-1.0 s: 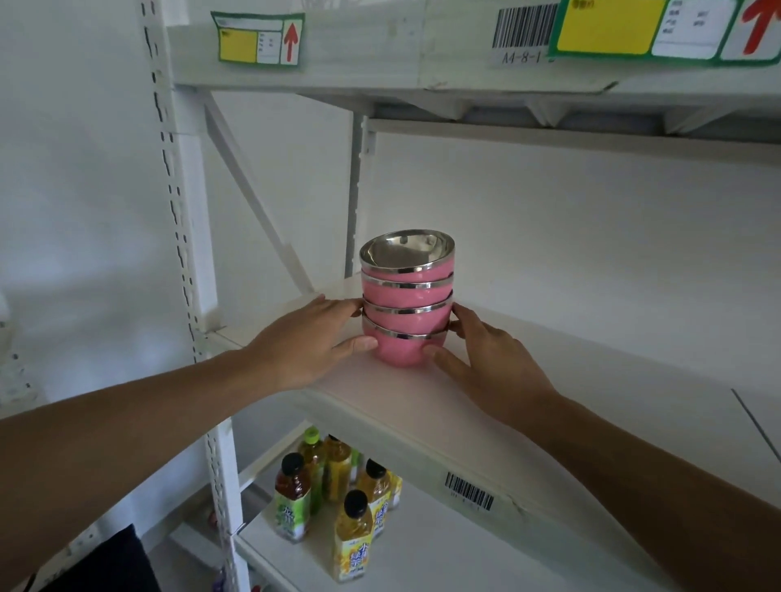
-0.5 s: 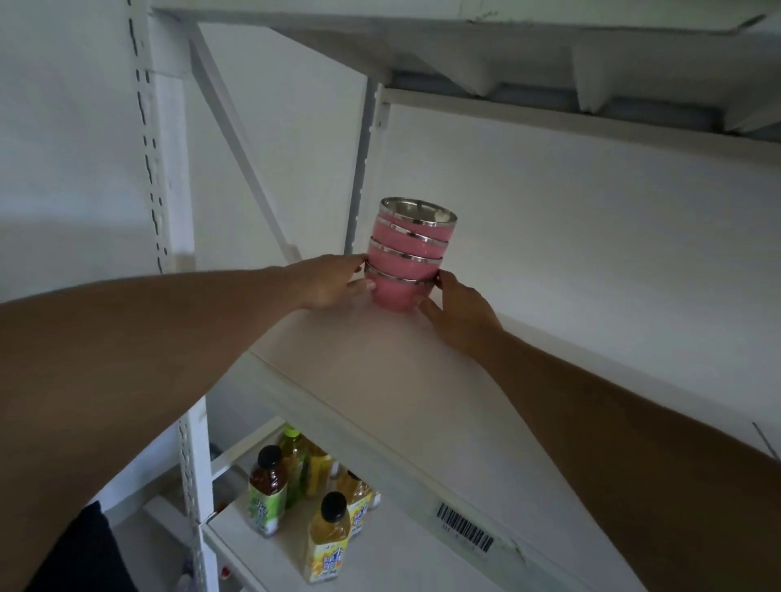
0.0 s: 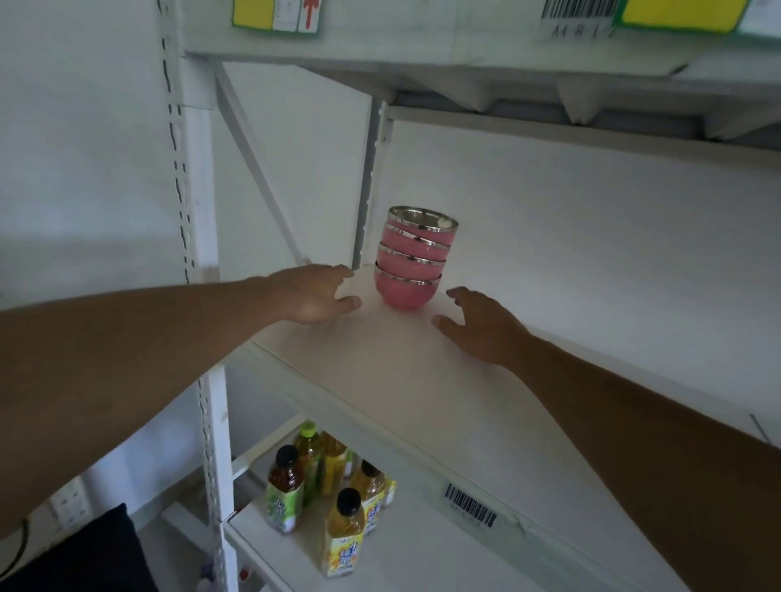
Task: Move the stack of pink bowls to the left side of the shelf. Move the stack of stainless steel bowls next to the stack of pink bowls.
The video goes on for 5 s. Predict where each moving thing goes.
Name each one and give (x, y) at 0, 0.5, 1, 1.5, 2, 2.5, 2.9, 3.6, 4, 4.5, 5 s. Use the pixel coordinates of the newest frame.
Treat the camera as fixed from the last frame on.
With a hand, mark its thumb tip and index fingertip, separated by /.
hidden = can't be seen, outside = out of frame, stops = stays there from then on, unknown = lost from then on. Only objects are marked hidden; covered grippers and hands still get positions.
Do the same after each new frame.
stack of stainless steel bowls: hidden hidden outside outside outside outside outside outside (726, 459) (628, 406) (603, 403)
left hand: (363, 298)/(349, 270) (372, 353)/(363, 317) outside/(504, 476) outside unknown
right hand: (433, 316)/(449, 291) (476, 379)/(482, 354) outside/(683, 515) unknown

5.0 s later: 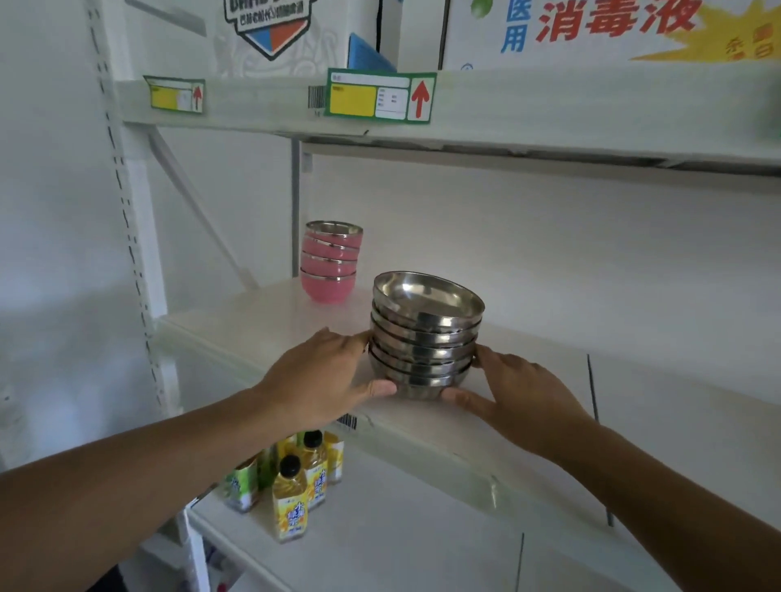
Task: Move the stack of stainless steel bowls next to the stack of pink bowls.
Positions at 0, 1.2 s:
stack of stainless steel bowls: (425, 334) (419, 284)
left hand: (396, 384)/(380, 339) (373, 319)/(353, 317)
right hand: (446, 388)/(467, 344) (429, 323)/(452, 307)

